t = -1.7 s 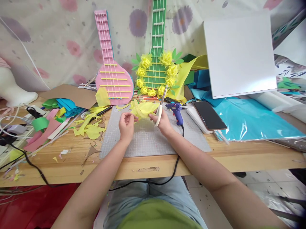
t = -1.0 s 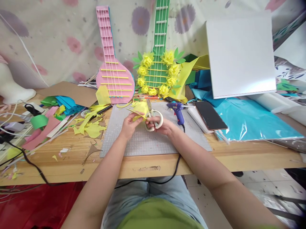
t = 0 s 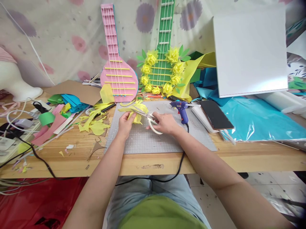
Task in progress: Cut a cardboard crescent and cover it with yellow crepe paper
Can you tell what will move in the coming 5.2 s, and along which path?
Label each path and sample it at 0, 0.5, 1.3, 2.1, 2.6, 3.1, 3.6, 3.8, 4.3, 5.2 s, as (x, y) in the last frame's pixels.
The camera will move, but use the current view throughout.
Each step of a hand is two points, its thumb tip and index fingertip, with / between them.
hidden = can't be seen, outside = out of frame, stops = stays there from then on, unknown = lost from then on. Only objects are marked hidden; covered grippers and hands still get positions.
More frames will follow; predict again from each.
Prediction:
white-handled scissors: (149, 118) (150, 118) (162, 107) (146, 122) (147, 122) (149, 121) (149, 121) (149, 121) (149, 121) (160, 122)
yellow crepe paper piece: (135, 112) (136, 112) (143, 105) (126, 98) (128, 100) (132, 101) (132, 102) (132, 102) (132, 102) (141, 110)
left hand: (137, 113)/(136, 112) (136, 113)/(135, 114) (140, 116)/(133, 111) (128, 109)/(128, 109) (131, 110)/(130, 109) (134, 112)/(133, 109) (135, 112)/(132, 110) (135, 112)/(132, 110) (135, 113)/(133, 110) (133, 111)/(130, 108)
right hand: (148, 126)/(153, 120) (148, 123)/(154, 121) (150, 112)/(157, 112) (143, 130)/(150, 125) (143, 128)/(150, 128) (145, 128)/(152, 128) (146, 125)/(155, 128) (145, 125)/(154, 127) (144, 125)/(154, 127) (158, 129)/(165, 129)

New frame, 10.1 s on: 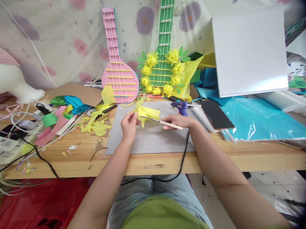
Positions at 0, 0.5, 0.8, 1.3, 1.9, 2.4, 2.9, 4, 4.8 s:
cardboard crescent: (138, 105) (139, 107) (138, 106) (137, 106) (137, 106) (137, 107) (136, 108) (136, 109) (134, 109)

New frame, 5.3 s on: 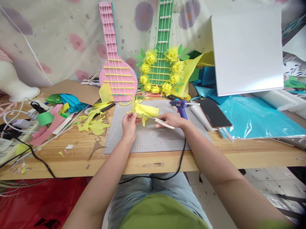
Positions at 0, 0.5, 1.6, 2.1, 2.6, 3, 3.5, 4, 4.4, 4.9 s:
white-handled scissors: (158, 121) (158, 120) (156, 121) (158, 120) (157, 120) (153, 121) (149, 122) (152, 120) (166, 107) (159, 116)
yellow crepe paper piece: (145, 111) (145, 111) (144, 107) (143, 108) (143, 109) (141, 108) (140, 107) (138, 106) (142, 111) (147, 112)
cardboard crescent: (133, 108) (132, 108) (132, 109) (133, 109) (132, 110) (129, 109) (127, 108) (123, 107) (122, 107) (133, 109)
left hand: (138, 112)/(134, 114) (137, 112)/(134, 114) (137, 112)/(134, 114) (139, 113)/(135, 115) (138, 113)/(134, 115) (135, 111)/(130, 114) (132, 111)/(128, 113) (131, 111)/(127, 113) (127, 110)/(124, 112) (141, 113)/(132, 106)
right hand: (155, 127)/(162, 125) (154, 127)/(162, 125) (153, 126)/(161, 125) (154, 127)/(161, 126) (153, 125)/(161, 124) (148, 125)/(155, 126) (144, 125)/(151, 126) (147, 124)/(155, 124) (159, 111)/(164, 115) (155, 110)/(156, 106)

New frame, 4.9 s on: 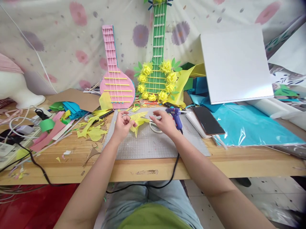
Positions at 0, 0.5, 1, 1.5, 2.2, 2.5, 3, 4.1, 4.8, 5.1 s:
yellow crepe paper piece: (138, 120) (137, 122) (131, 120) (91, 122) (80, 128) stops
cardboard crescent: (129, 117) (150, 113) (151, 113) (150, 114) (144, 118) (143, 125) (141, 129) (141, 126) (138, 122) (140, 119)
left hand: (136, 120)/(128, 114) (129, 112)/(128, 109) (127, 124)/(132, 123) (105, 129)/(107, 123) (123, 117)/(123, 108) (147, 123)/(145, 125) (147, 123)/(145, 126) (143, 120)/(140, 121) (144, 122)/(140, 122) (142, 118)/(141, 120)
right hand: (150, 117)/(151, 114) (155, 113)/(158, 115) (157, 117)/(157, 116) (156, 118)/(156, 117) (150, 118)/(151, 121) (147, 122)/(148, 123) (146, 120)/(145, 122) (147, 121)/(148, 120) (145, 126)/(146, 128) (147, 124)/(148, 126)

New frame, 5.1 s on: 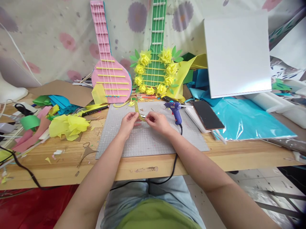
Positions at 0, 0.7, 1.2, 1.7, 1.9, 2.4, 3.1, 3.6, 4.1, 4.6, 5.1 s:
white-handled scissors: (145, 118) (149, 118) (155, 116) (146, 120) (146, 120) (147, 119) (149, 120) stops
cardboard crescent: (138, 114) (132, 114) (133, 117) (131, 115) (132, 114) (132, 112) (135, 113) stops
left hand: (140, 113)/(139, 115) (131, 116)/(131, 112) (130, 111)/(126, 113) (128, 108)/(126, 111) (129, 108)/(126, 111) (128, 108)/(126, 111) (131, 110)/(129, 113) (131, 109)/(128, 113) (131, 109)/(129, 112) stops
right hand: (146, 119)/(146, 121) (152, 121)/(156, 119) (149, 119)/(154, 117) (147, 122)/(151, 122) (147, 122)/(151, 121) stops

